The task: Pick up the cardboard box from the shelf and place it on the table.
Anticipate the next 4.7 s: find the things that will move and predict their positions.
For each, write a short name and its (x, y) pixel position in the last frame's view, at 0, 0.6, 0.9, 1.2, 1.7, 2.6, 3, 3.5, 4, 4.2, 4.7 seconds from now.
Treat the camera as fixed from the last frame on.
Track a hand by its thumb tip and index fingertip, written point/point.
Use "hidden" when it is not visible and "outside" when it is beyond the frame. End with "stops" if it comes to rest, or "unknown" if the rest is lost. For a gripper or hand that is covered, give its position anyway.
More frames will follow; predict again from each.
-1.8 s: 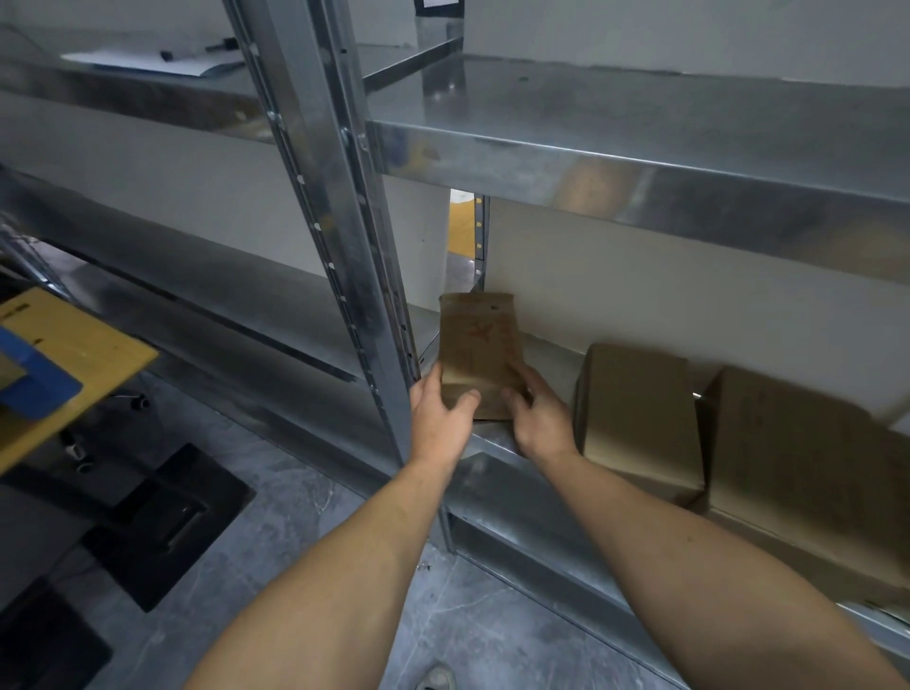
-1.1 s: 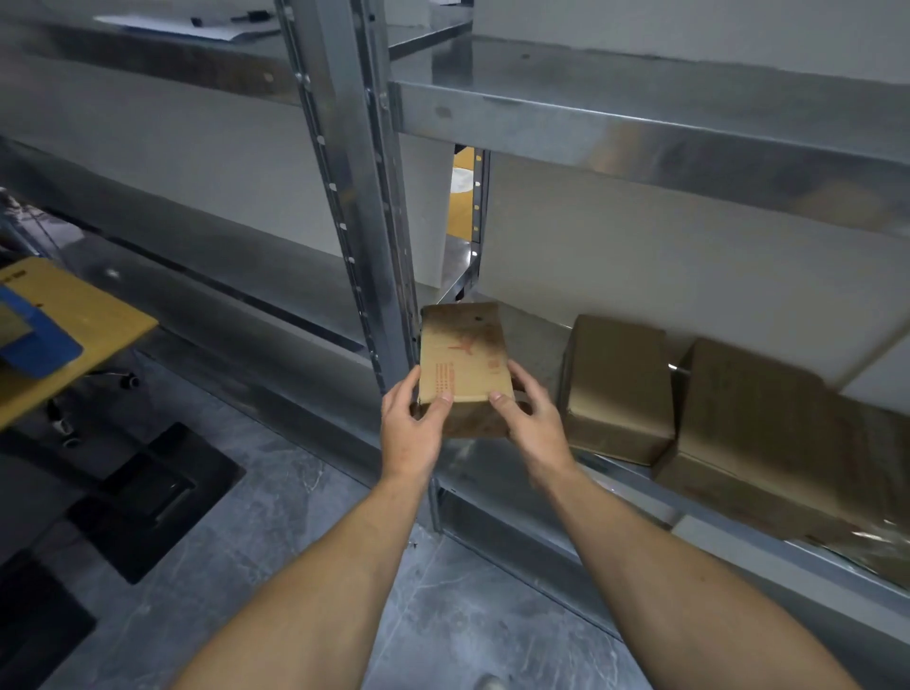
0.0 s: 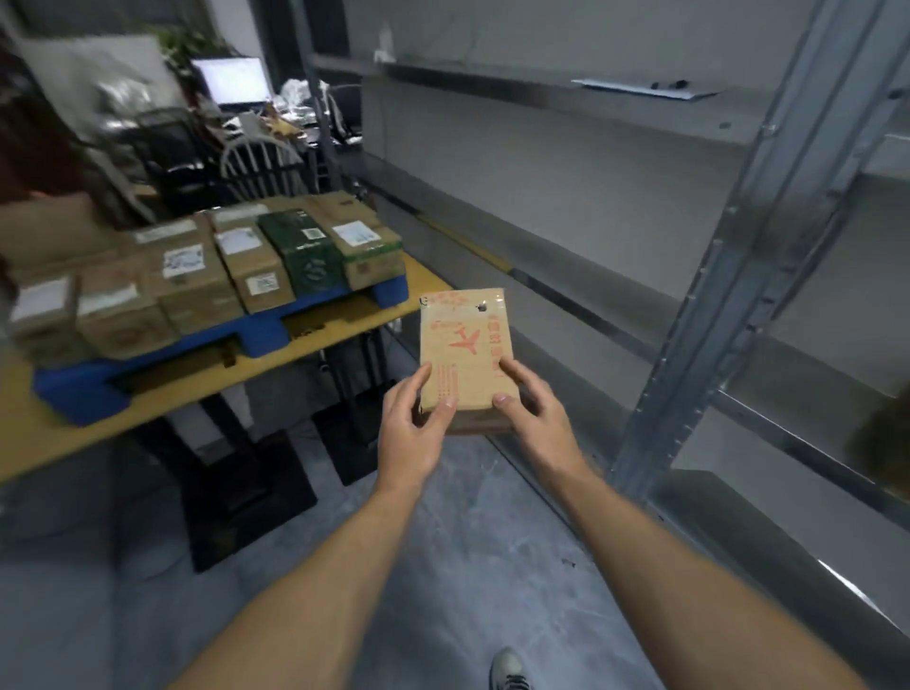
small cardboard box with red airplane print: (465, 356) (280, 242) (228, 224) (172, 211) (130, 182) (138, 197) (131, 190) (115, 173) (122, 174) (126, 177) (128, 179)
left hand: (449, 396)/(428, 362) (284, 292)/(259, 269) (231, 269)/(204, 249) (179, 251)/(153, 235) (151, 222)/(122, 207) (133, 205)/(115, 198) (141, 208)/(126, 200) (118, 209)/(97, 199) (119, 204)/(93, 201) stops
right hand: (497, 393)/(499, 357) (322, 281)/(313, 250) (270, 257)/(258, 230) (214, 238)/(204, 215) (185, 203)/(176, 188) (199, 207)/(210, 196) (183, 206)/(205, 194) (161, 177)/(183, 167) (167, 180)/(177, 173) (170, 185)/(179, 181) (174, 187)/(182, 180)

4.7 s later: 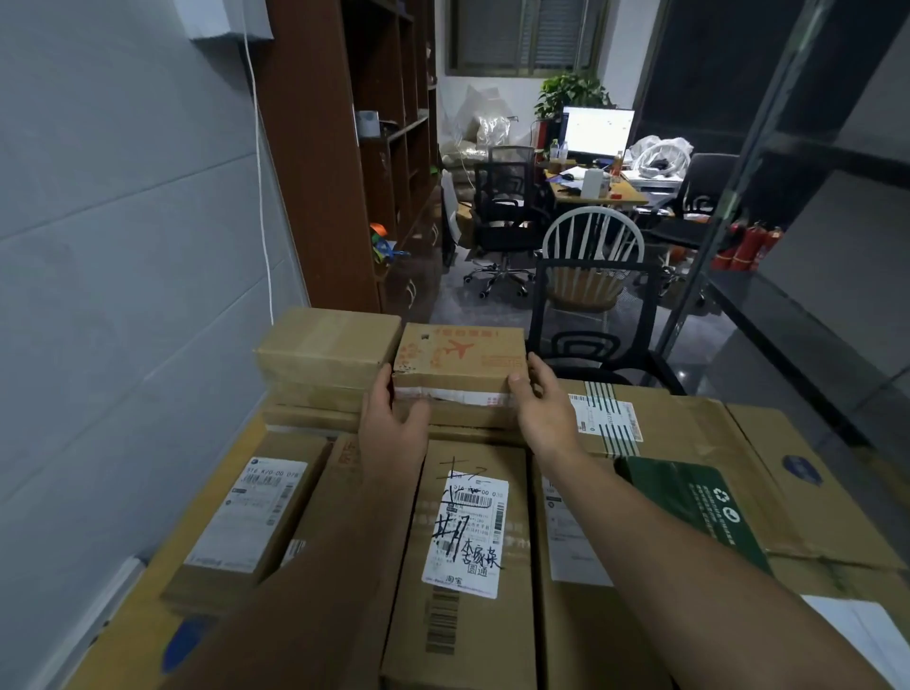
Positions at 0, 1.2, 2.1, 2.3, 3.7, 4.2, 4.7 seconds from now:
left hand: (425, 401)/(391, 365) outside unknown
right hand: (518, 371)/(532, 350) outside unknown

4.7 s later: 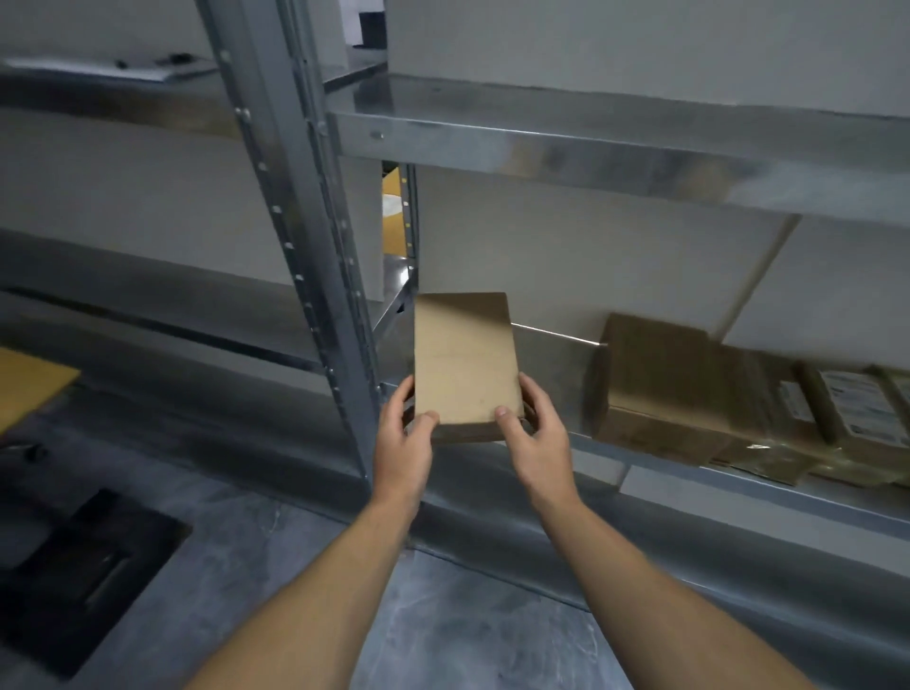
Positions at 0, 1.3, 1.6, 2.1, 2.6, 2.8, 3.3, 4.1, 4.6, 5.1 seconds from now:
plain cardboard box: (466, 363) outside outside outside outside outside outside outside outside outside
left hand: (432, 410)/(417, 373) outside outside outside outside outside outside outside outside outside
right hand: (498, 409)/(517, 373) outside outside outside outside outside outside outside outside outside

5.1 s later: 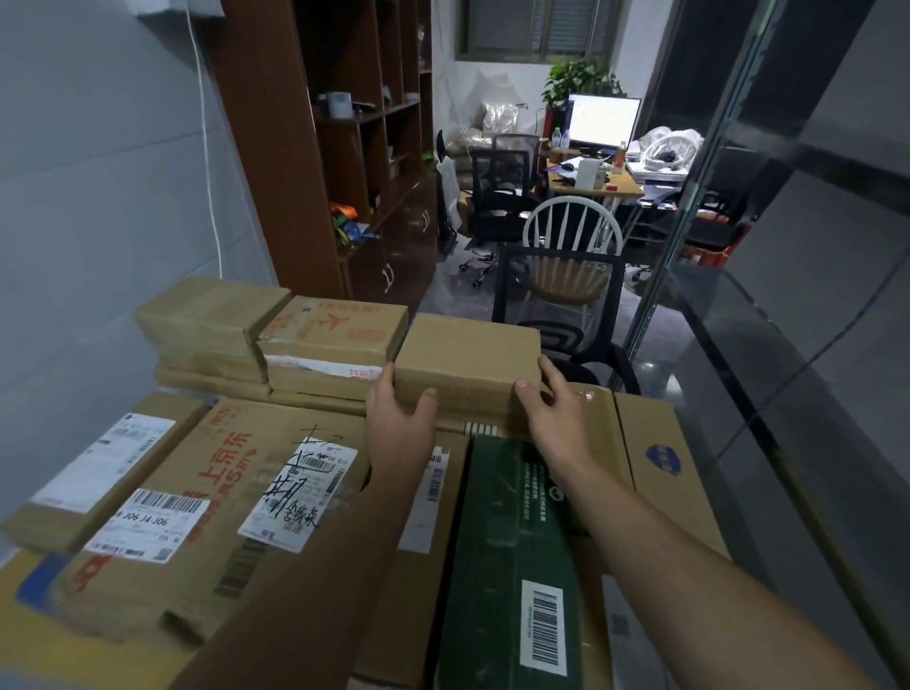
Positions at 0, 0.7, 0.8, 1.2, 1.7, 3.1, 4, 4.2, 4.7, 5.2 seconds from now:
left hand: (431, 388)/(392, 358) (451, 446)/(433, 381) (469, 496)/(457, 421) outside unknown
right hand: (522, 377)/(544, 349) (564, 474)/(595, 437) (577, 529)/(613, 485) outside unknown

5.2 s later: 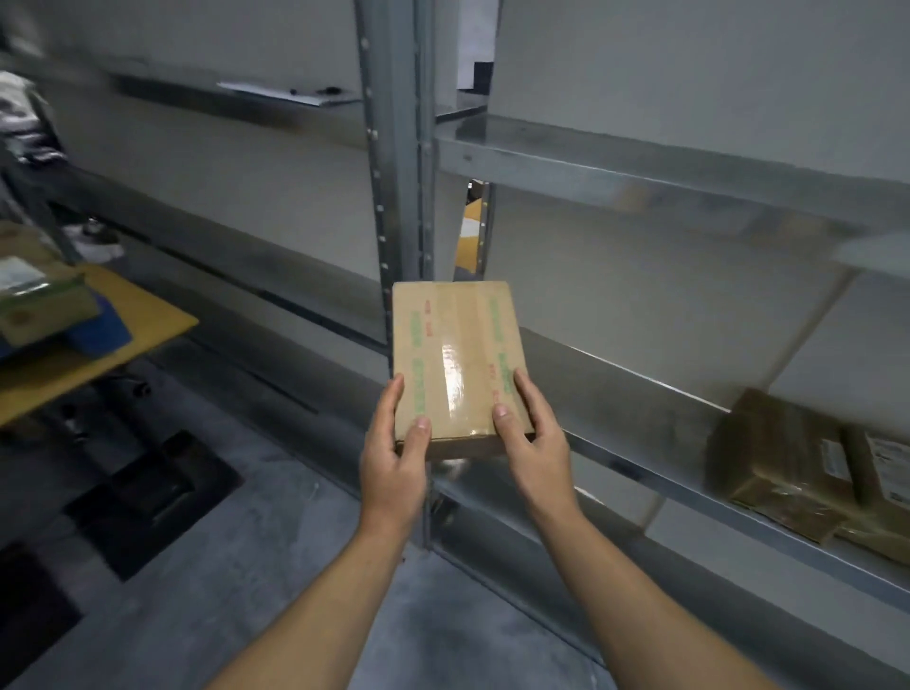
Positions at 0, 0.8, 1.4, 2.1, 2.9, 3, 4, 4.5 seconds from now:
cardboard box with green and red printed tape: (458, 364) outside outside outside outside outside outside outside
left hand: (422, 418)/(401, 375) outside outside outside outside outside outside outside
right hand: (497, 406)/(515, 369) (46, 418)/(71, 364) outside outside outside outside outside outside

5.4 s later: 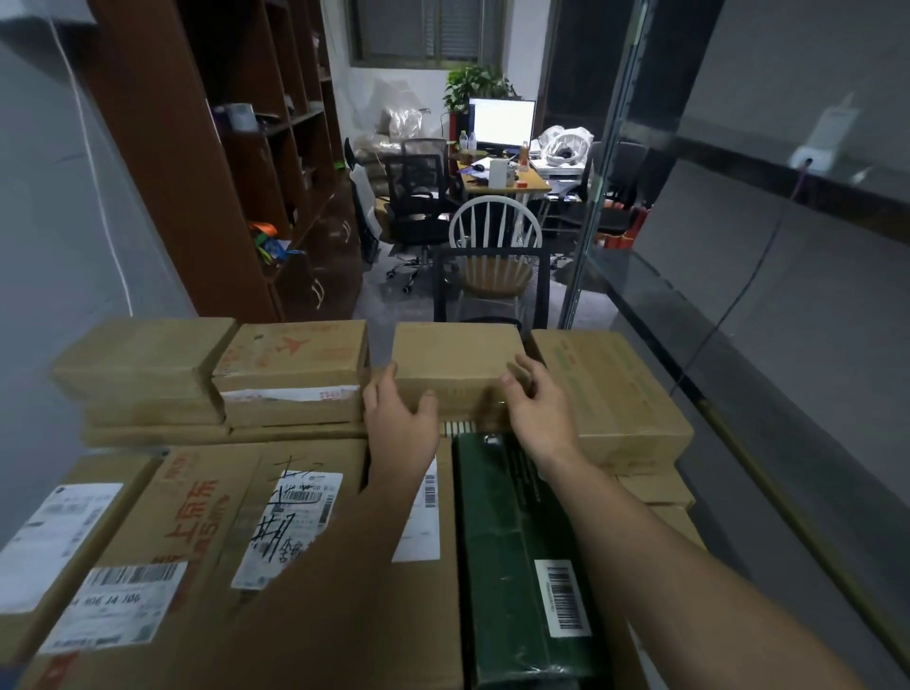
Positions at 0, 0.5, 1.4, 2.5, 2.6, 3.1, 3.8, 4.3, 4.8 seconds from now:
plain cardboard box: (456, 366) (456, 370) (554, 480) hidden hidden hidden hidden hidden hidden
left hand: (428, 389)/(392, 361) (437, 384)/(406, 343) outside unknown
right hand: (502, 371)/(512, 352) (507, 373)/(522, 344) outside unknown

